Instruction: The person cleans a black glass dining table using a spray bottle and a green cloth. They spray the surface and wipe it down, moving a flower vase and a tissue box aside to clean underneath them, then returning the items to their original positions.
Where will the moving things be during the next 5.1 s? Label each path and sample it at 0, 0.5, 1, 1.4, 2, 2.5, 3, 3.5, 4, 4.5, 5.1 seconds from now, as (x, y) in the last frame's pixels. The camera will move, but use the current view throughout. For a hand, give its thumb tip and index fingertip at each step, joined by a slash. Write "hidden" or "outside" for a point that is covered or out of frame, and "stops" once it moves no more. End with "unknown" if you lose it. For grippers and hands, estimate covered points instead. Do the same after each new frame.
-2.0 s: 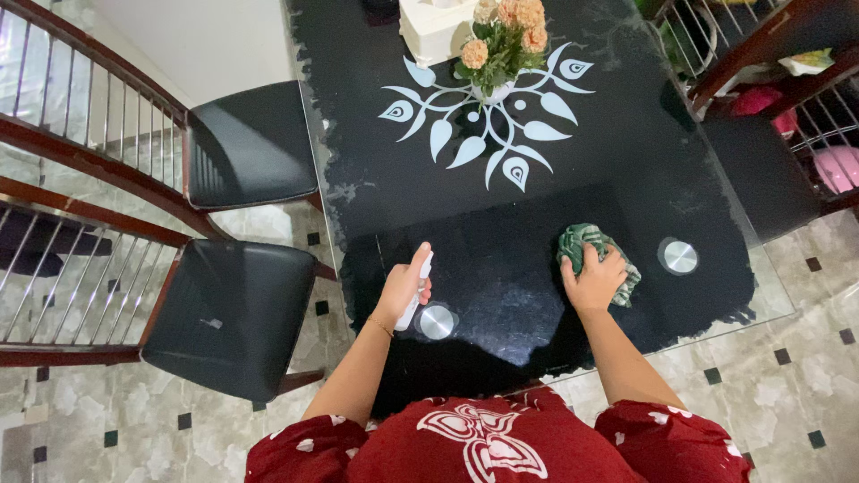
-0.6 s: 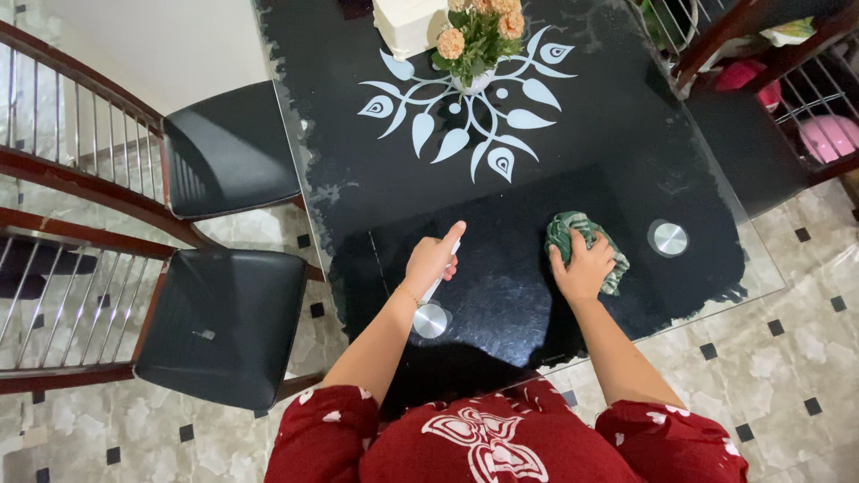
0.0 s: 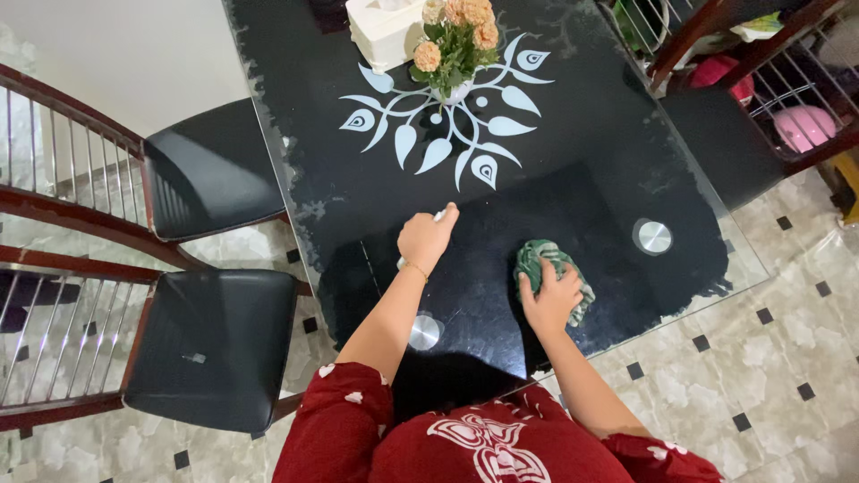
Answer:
small white spray bottle: (423, 237) (417, 216) (422, 214) (395, 214) (424, 205) (449, 175) (456, 162) (466, 158) (430, 156) (380, 210) (331, 270)
green patterned cloth: (553, 279) (565, 277) (461, 301) (550, 191) (569, 202) (516, 226) (499, 223) (590, 151) (532, 139) (522, 107) (470, 134)
left hand: (454, 205)/(437, 228) (451, 184)/(430, 203) (461, 191)/(440, 207) (431, 183)/(410, 204) (462, 179)/(441, 197) (491, 150)/(468, 169) (494, 138)/(471, 159) (503, 134)/(479, 156) (459, 122)/(443, 150) (367, 179)/(384, 197) (308, 246)/(332, 258)
right hand: (521, 278)/(541, 258) (539, 268)/(565, 253) (447, 332)/(435, 308) (510, 187)/(525, 179) (540, 192)/(562, 180) (496, 242)/(497, 221) (479, 245)/(472, 227) (566, 147)/(578, 130) (511, 137)/(525, 132) (497, 103)/(504, 86) (443, 141)/(443, 124)

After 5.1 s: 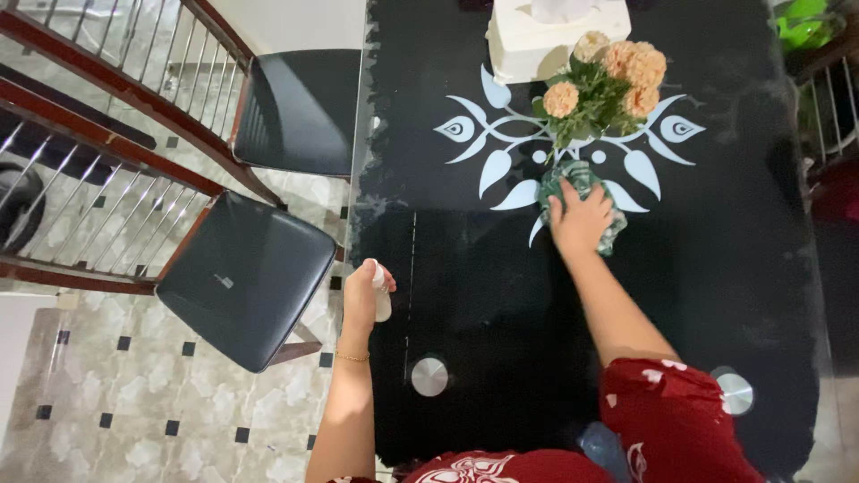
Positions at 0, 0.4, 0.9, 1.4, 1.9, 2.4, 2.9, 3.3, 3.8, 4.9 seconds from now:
small white spray bottle: (381, 291) (353, 297) (326, 317) (315, 337) (314, 349) (316, 345) (339, 357) (354, 387) (387, 421) (445, 458)
green patterned cloth: (581, 205) (441, 320) (389, 371) (428, 275) (451, 232) (431, 318) (385, 433) (550, 377) (623, 465) outside
left hand: (369, 260)/(387, 278) (341, 270)/(361, 285) (310, 293)/(337, 306) (303, 312)/(330, 325) (309, 325)/(328, 342) (315, 317)/(330, 334) (340, 328)/(352, 352) (357, 358)/(368, 381) (393, 391)/(402, 416) (458, 432)/(458, 452)
right hand: (548, 201)/(557, 183) (414, 330)/(429, 322) (373, 404)/(355, 386) (403, 286)/(411, 274) (421, 227)/(428, 207) (412, 330)/(416, 324) (364, 459)/(348, 433) (518, 359)/(536, 348) (595, 442)/(616, 432) outside

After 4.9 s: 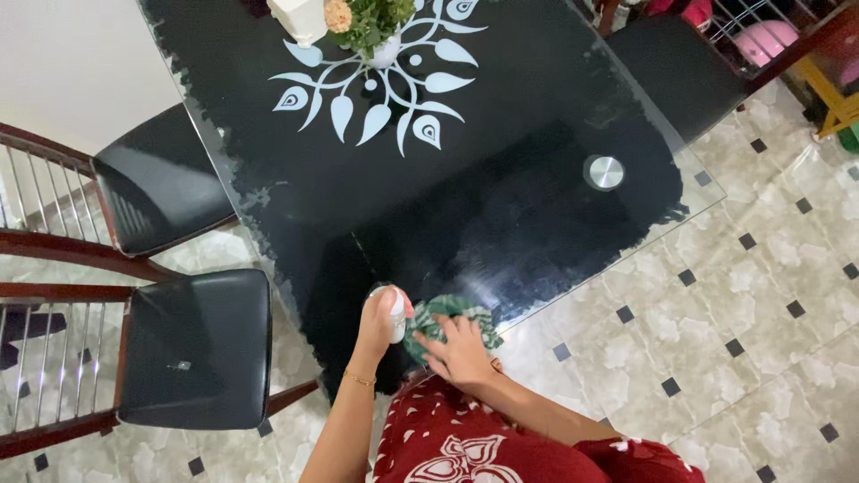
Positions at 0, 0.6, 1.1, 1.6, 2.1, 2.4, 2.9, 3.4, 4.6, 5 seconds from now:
small white spray bottle: (396, 318) (404, 326) (378, 324) (339, 307) (307, 326) (303, 296) (348, 195) (339, 160) (346, 147) (320, 155)
green patterned cloth: (452, 330) (521, 261) (586, 205) (453, 254) (348, 360) (484, 205) (404, 306) (512, 183) (421, 148) (391, 135)
left hand: (392, 291)/(406, 310) (395, 295)/(414, 314) (377, 291)/(389, 307) (337, 273)/(351, 296) (299, 291)/(318, 313) (315, 261)/(323, 287) (372, 154)/(365, 180) (358, 121)/(349, 147) (350, 115)/(356, 143) (316, 131)/(326, 162)
right hand: (432, 342)/(429, 335) (498, 271)/(507, 267) (548, 191)/(563, 174) (430, 265)/(444, 263) (343, 367)/(330, 358) (448, 207)/(458, 195) (390, 332)/(374, 307) (485, 192)/(490, 169) (412, 163)/(418, 159) (380, 145)/(387, 139)

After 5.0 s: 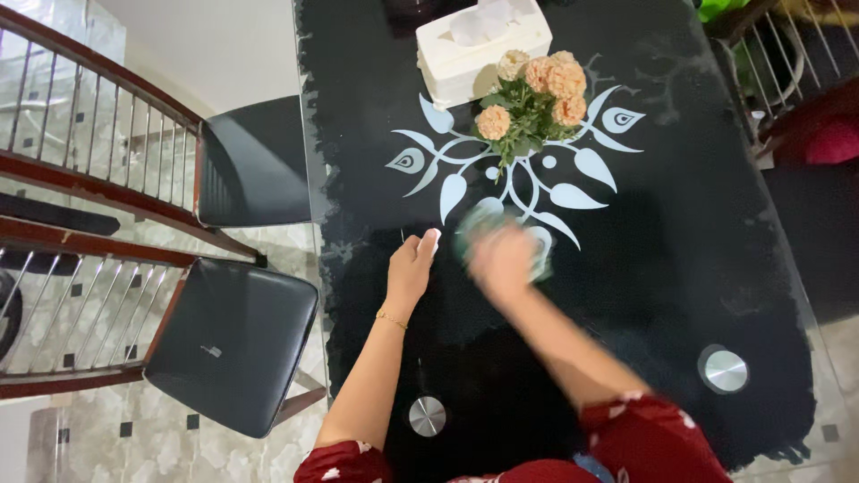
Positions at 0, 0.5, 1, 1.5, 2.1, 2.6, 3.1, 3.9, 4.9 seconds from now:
small white spray bottle: (425, 255) (386, 273) (341, 292) (312, 313) (295, 336) (336, 358) (357, 370) (300, 401) (347, 417)
green patterned cloth: (502, 244) (537, 211) (424, 263) (369, 424) (354, 376) (532, 267) (524, 327) (430, 275) (435, 462)
left hand: (432, 233)/(428, 260) (382, 257)/(387, 281) (329, 278)/(347, 293) (298, 302)/(321, 310) (283, 326)/(307, 333) (328, 334)/(347, 340) (354, 344)/(371, 353) (291, 377)/(310, 381) (335, 384)/(360, 397)
right hand: (486, 250)/(497, 246) (500, 214)/(505, 193) (407, 283)/(399, 266) (361, 440)/(340, 431) (345, 404)/(331, 389) (492, 266)/(507, 252) (494, 336)/(503, 318) (394, 286)/(399, 265) (415, 476)/(408, 461)

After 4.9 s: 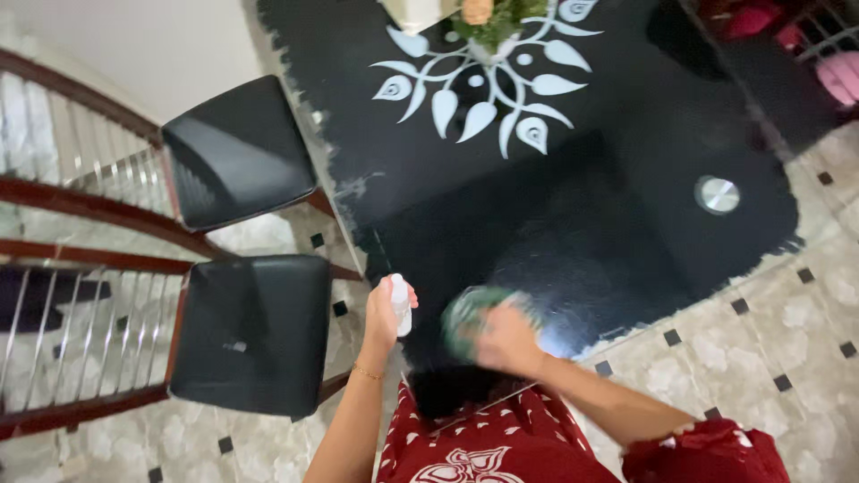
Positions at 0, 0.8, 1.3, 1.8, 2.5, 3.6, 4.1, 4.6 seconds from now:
small white spray bottle: (401, 305) (514, 289) (590, 257) (612, 233) (628, 223) (591, 175) (587, 145) (571, 104)
green patterned cloth: (490, 322) (632, 273) (609, 307) (769, 210) (744, 174) (768, 168) (717, 206) (743, 122)
left hand: (384, 277)/(408, 287) (515, 260)/(520, 281) (602, 237)/(594, 252) (635, 233)/(616, 227) (650, 212)/(629, 217) (616, 146)/(591, 180) (624, 108)/(596, 139) (614, 65)/(581, 94)
right hand: (475, 339)/(465, 329) (606, 286)/(609, 266) (584, 326)/(580, 301) (758, 192)/(773, 199) (718, 166)/(727, 160) (730, 172)/(739, 153) (680, 216)/(688, 191) (708, 118)/(725, 97)

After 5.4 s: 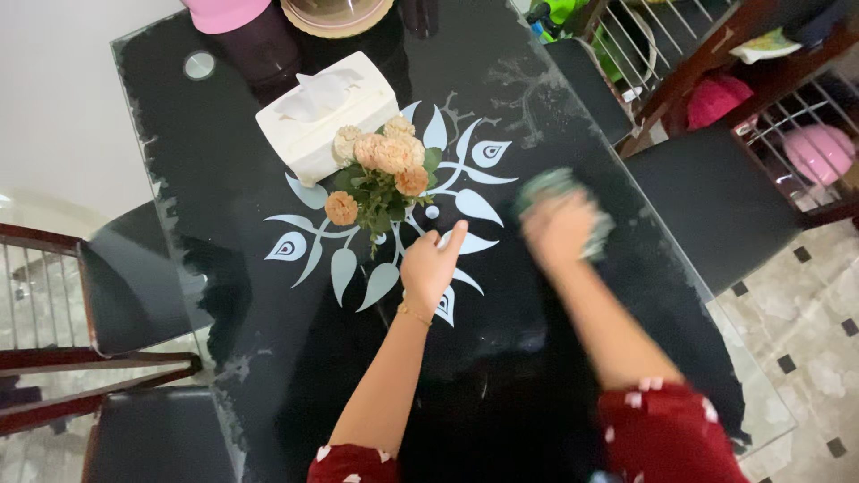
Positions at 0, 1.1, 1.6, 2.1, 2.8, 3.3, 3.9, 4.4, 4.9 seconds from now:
small white spray bottle: (432, 259) (391, 278) (422, 288) (456, 378) outside outside outside outside outside
green patterned cloth: (564, 215) (561, 143) (480, 317) (554, 336) (554, 459) (692, 446) outside outside outside
left hand: (464, 225)/(441, 255) (416, 249)/(406, 282) (448, 261)/(436, 293) (484, 350)/(469, 379) (498, 470)/outside (419, 467)/(404, 482) outside outside (247, 468)/(237, 477)
right hand: (532, 211)/(555, 200) (530, 141)/(539, 120) (462, 335)/(461, 321) (532, 346)/(539, 344) (535, 472)/(542, 452) (653, 426)/(678, 414) outside outside outside

